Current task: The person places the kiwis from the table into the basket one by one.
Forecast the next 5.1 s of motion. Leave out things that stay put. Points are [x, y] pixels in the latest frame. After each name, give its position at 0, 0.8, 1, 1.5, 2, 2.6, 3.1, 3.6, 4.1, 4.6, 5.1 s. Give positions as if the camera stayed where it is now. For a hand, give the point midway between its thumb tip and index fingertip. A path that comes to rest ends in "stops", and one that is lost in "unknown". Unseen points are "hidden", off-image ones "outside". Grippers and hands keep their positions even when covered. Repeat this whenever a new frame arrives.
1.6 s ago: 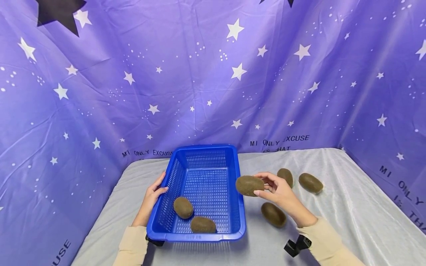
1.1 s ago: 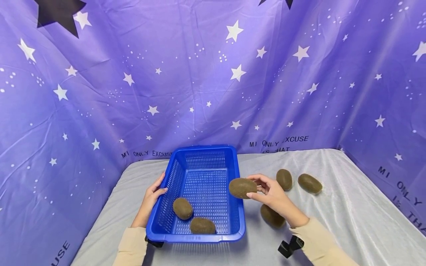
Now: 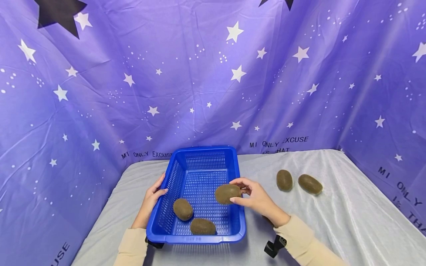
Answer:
brown kiwi: [228, 194] [211, 211] stops
brown kiwi: [269, 220] [269, 220] [269, 220] [269, 220] [269, 220] [271, 214] [271, 213] [272, 213] [270, 207] [265, 201] [259, 196]
right hand: [233, 193] [238, 193] [245, 194] [260, 199] [267, 203] [269, 212] [271, 214] [271, 213] [269, 208] [264, 202] [259, 197]

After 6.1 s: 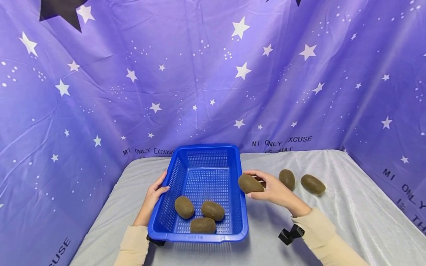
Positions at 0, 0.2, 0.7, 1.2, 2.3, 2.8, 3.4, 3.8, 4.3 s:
brown kiwi: [251, 185] [248, 185] [241, 184] [233, 182] [229, 186] stops
right hand: [249, 185] [245, 184] [238, 184] [230, 182] [226, 186] [226, 187] [236, 188] [254, 189] [269, 189]

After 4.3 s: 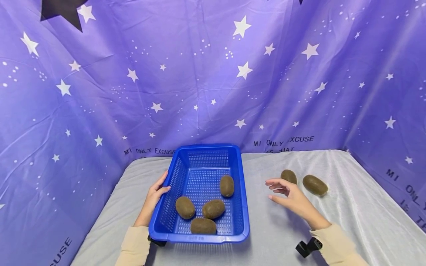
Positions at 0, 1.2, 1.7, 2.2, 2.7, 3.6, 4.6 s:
right hand: [271, 190] [308, 182] [316, 180] [322, 179] [321, 182] stops

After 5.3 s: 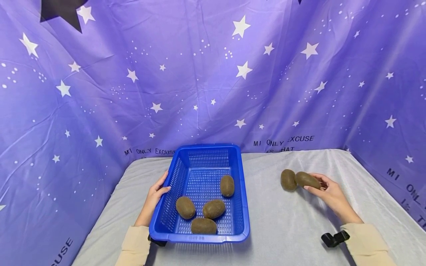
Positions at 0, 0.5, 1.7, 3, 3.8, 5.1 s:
brown kiwi: [308, 181] [302, 181] [285, 181] [269, 183] [253, 186] [234, 193]
right hand: [312, 182] [305, 182] [288, 181] [272, 183] [256, 187] [236, 193]

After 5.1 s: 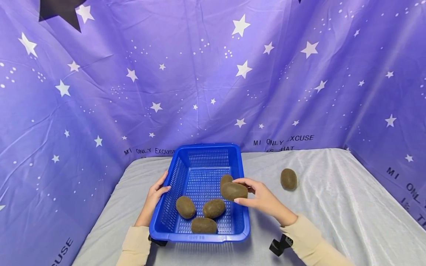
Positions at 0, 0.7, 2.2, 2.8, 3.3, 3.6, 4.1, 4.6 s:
brown kiwi: [234, 192] [231, 196] [226, 223] stops
right hand: [236, 192] [233, 195] [268, 186] [282, 179] [292, 171] [293, 170] [293, 173] [292, 175]

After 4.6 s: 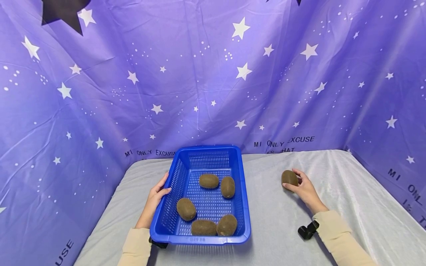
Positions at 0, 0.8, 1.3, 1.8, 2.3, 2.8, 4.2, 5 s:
brown kiwi: [290, 180] [289, 180] [289, 180] [289, 180] [290, 180] [289, 179] [271, 179] [253, 184]
right hand: [293, 177] [294, 179] [293, 180] [293, 180] [294, 180] [293, 179] [274, 180] [257, 185]

